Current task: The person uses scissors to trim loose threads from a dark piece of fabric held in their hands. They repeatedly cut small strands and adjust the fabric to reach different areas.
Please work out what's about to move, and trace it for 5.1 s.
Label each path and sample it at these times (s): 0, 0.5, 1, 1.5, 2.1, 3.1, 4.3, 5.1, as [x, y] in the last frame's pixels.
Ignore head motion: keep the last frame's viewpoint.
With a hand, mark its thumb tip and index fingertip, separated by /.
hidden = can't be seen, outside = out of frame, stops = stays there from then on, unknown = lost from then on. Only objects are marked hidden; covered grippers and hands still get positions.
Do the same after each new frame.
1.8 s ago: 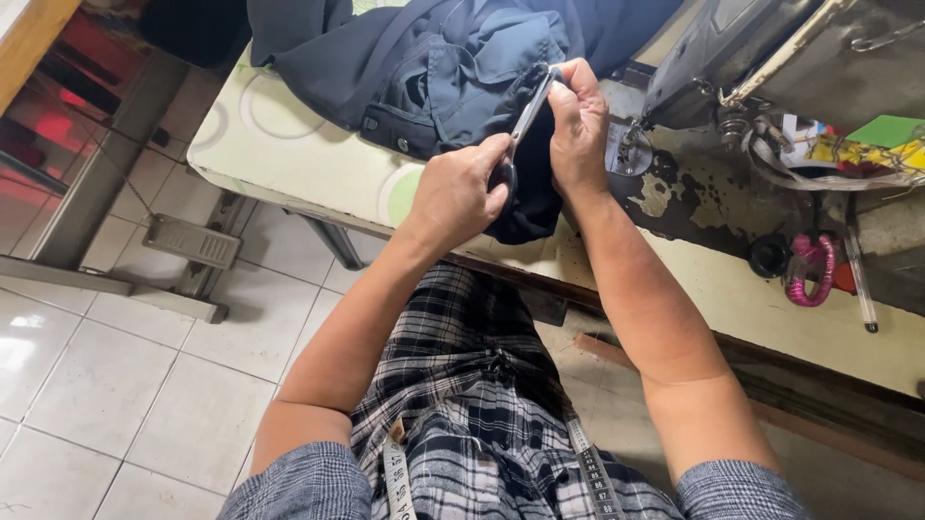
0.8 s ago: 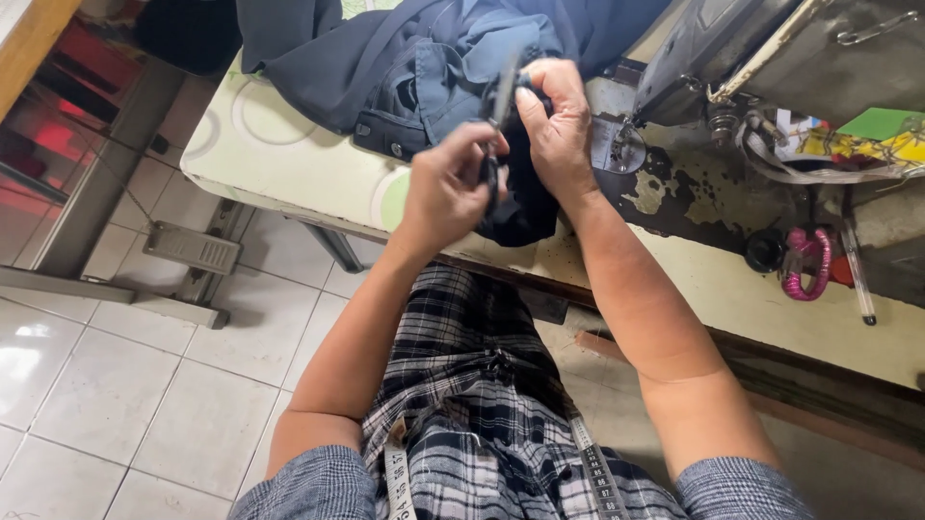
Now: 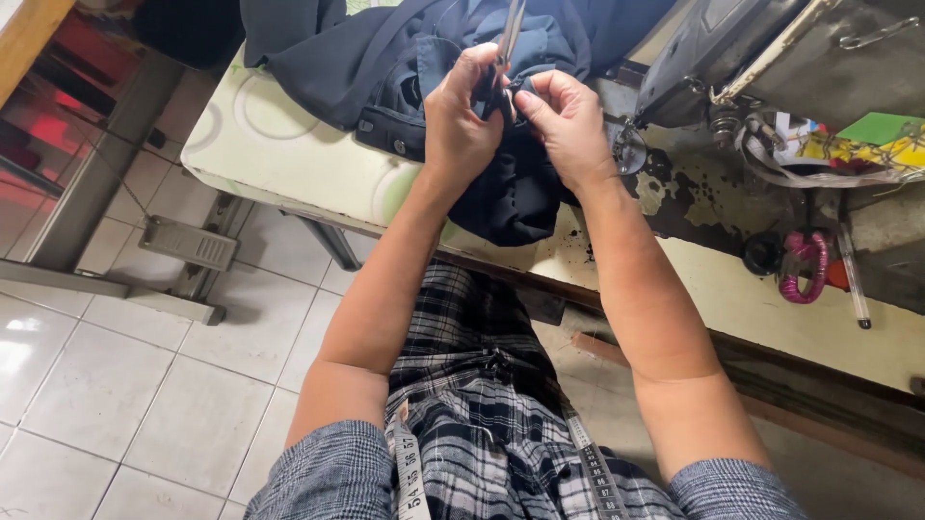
black-handled metal scissors: [503, 61] [463, 69] [470, 91] [498, 138] [498, 139] [500, 131] [504, 60] [508, 138]
left hand: [499, 98]/[499, 54] [506, 110]/[477, 72] [507, 130]/[489, 90] [494, 177]/[489, 166] [501, 179]/[490, 166] [478, 177]/[488, 165] [490, 97]/[504, 63] [529, 184]/[510, 144]
right hand: [516, 96]/[519, 101] [534, 83]/[544, 88] [528, 88]/[527, 88] [537, 78]/[533, 77] [537, 77]/[534, 74] [534, 83]/[534, 85] [511, 98]/[515, 106] [541, 76]/[539, 82]

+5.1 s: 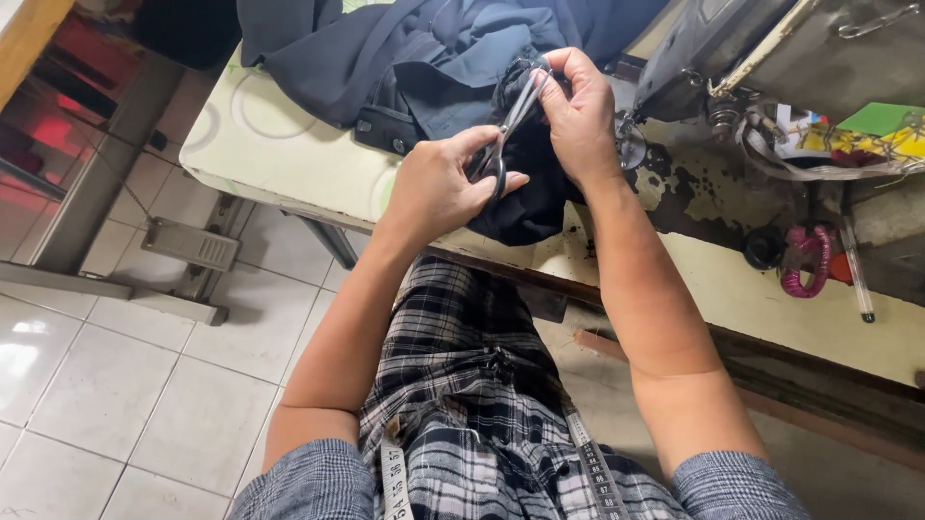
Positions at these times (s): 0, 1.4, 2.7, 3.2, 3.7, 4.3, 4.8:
black-handled metal scissors: [503, 134] [496, 137] [457, 117] [450, 114] [444, 112] [690, 215] [653, 177]
dark navy garment: [460, 90] [464, 88] [467, 163] [490, 161] [471, 157] [460, 99] [445, 103]
left hand: [525, 180]/[506, 141] [476, 185]/[493, 169] [479, 102]/[467, 107] unknown

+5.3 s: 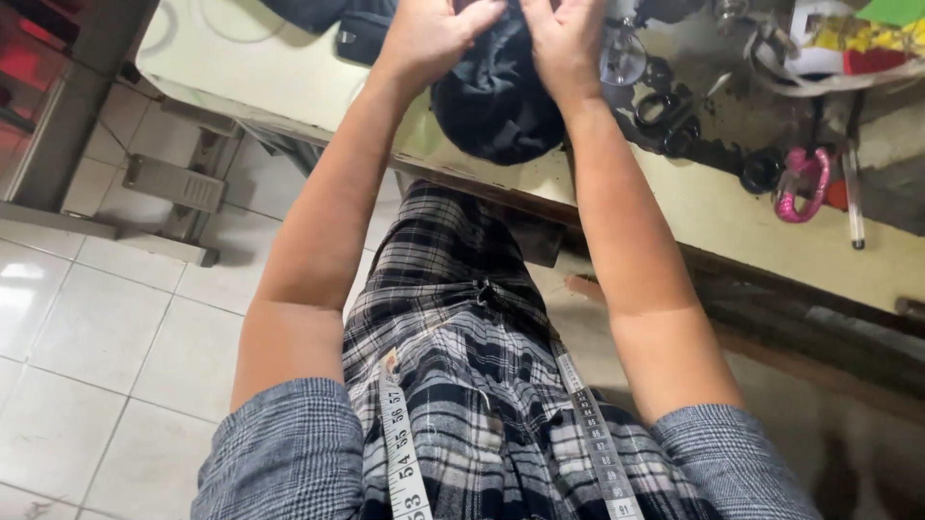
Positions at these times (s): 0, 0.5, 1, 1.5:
dark navy garment: [477, 65] [452, 67] [456, 80] [456, 69]
left hand: outside/[472, 17] [483, 3]/[473, 15] [474, 12]/[461, 23] [488, 4]/[474, 7]
right hand: outside/[545, 0] [461, 71]/[482, 49] [462, 75]/[480, 55] [463, 56]/[482, 41]

